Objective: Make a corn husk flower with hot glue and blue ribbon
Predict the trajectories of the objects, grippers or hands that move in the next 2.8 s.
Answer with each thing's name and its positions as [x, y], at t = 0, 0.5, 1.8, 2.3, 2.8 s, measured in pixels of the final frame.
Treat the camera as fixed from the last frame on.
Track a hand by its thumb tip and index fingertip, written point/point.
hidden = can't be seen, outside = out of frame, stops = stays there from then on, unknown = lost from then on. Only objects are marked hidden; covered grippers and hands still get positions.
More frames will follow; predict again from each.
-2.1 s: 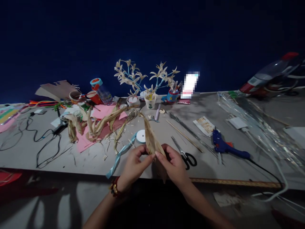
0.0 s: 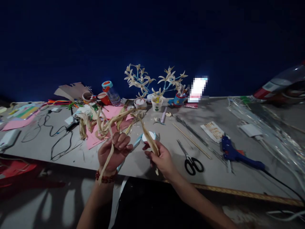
wide dried corn husk: [151, 141] [150, 143] [171, 136] [198, 137] [188, 143]
ragged corn husk strip: [112, 145] [119, 141] [157, 153] hidden hidden
left hand: [114, 141]/[113, 145] [120, 138]/[120, 144] [158, 158]/[155, 161] unknown
right hand: [145, 151]/[146, 143] [141, 157]/[144, 154] [160, 150]/[159, 145] [196, 138]/[188, 135] [187, 142]/[181, 141]

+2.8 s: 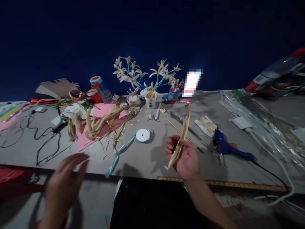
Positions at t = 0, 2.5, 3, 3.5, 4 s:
wide dried corn husk: [182, 140] [191, 143] [183, 150] [194, 146] [187, 142]
right hand: [181, 140]/[175, 138] [174, 155]/[178, 149] [173, 159]/[173, 151] [180, 153]/[181, 154] [181, 148]/[172, 151]

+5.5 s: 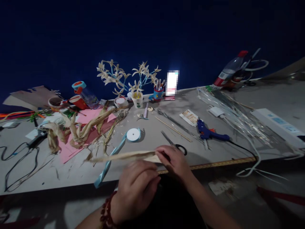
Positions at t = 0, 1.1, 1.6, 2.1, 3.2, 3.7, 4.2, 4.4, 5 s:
wide dried corn husk: [131, 156] [135, 152] [126, 166] [126, 168] [125, 164] [129, 160] stops
black-handled scissors: [175, 145] [174, 147] [161, 160] [160, 156] [163, 153] [167, 149] stops
left hand: [155, 174]/[159, 173] [148, 141]/[147, 143] [153, 139]/[147, 144] [156, 140]/[151, 145] [160, 148]/[155, 149] [162, 143]/[156, 144] [160, 140]/[155, 140] [159, 139]/[155, 141] [160, 141]/[155, 143]
right hand: [158, 154]/[155, 155] [178, 151]/[177, 151] [161, 170]/[161, 167] [158, 165]/[165, 167] [159, 166]/[162, 160] [161, 155]/[172, 158] [160, 163]/[166, 161] [159, 162]/[167, 161] [160, 159]/[173, 161]

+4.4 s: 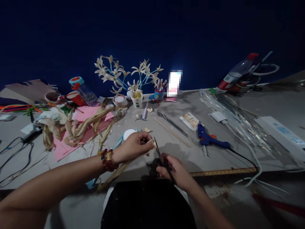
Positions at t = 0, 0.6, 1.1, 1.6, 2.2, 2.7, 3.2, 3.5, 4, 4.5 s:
wide dried corn husk: [122, 169] [121, 167] [122, 166] [115, 159] hidden hidden [117, 134] [120, 132] [42, 148] [137, 155]
black-handled scissors: [162, 160] [163, 160] [163, 159] [173, 153] [173, 152] [174, 151] [174, 151] [174, 152] [173, 152] [179, 151]
left hand: [156, 144]/[151, 146] [157, 147]/[151, 148] [159, 151]/[154, 151] [147, 140]/[145, 143] [149, 139]/[151, 138] [148, 130]/[149, 131] [150, 144]/[153, 143] [149, 143]/[152, 144] [93, 135]/[97, 129] [168, 214]/[156, 197]
right hand: [154, 168]/[162, 167] [155, 165]/[169, 167] [155, 164]/[167, 165] [165, 156]/[177, 158] [166, 154]/[173, 158] [167, 153]/[172, 154] [167, 154]/[172, 154] [167, 154]/[173, 154] [166, 153]/[172, 152] [179, 155]/[185, 154]

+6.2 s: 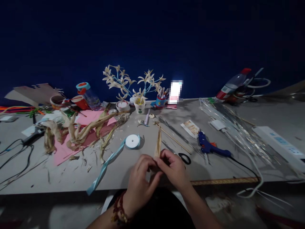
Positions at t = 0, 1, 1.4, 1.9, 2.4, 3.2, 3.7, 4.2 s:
wide dried corn husk: [158, 149] [152, 156] [151, 152] [152, 160] [138, 138] [145, 149] [145, 149] [146, 147]
left hand: [159, 171]/[158, 169] [154, 163]/[152, 163] [152, 157]/[149, 161] [131, 154]/[138, 154] [137, 148]/[136, 152] [148, 153]/[147, 153] [149, 154]/[148, 153] [147, 156]/[149, 157]
right hand: [155, 157]/[162, 165] [157, 161]/[159, 166] [152, 157]/[157, 160] [150, 153]/[148, 152] [150, 150]/[149, 154] [151, 155]/[153, 162] [151, 156]/[154, 161] [152, 158]/[155, 162]

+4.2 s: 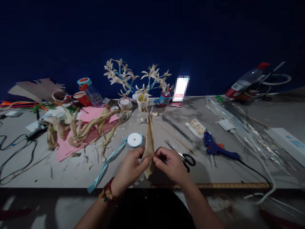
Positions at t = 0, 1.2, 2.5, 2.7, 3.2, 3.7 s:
wide dried corn husk: [149, 148] hidden [100, 132] stops
thin corn husk strip: hidden [181, 159] [187, 157] [186, 157] [187, 156] [165, 167]
right hand: [155, 159]/[158, 163] [183, 154]/[184, 161] [160, 162]/[160, 170] [161, 162]/[160, 170] [161, 164]/[162, 168] [170, 155]/[167, 162]

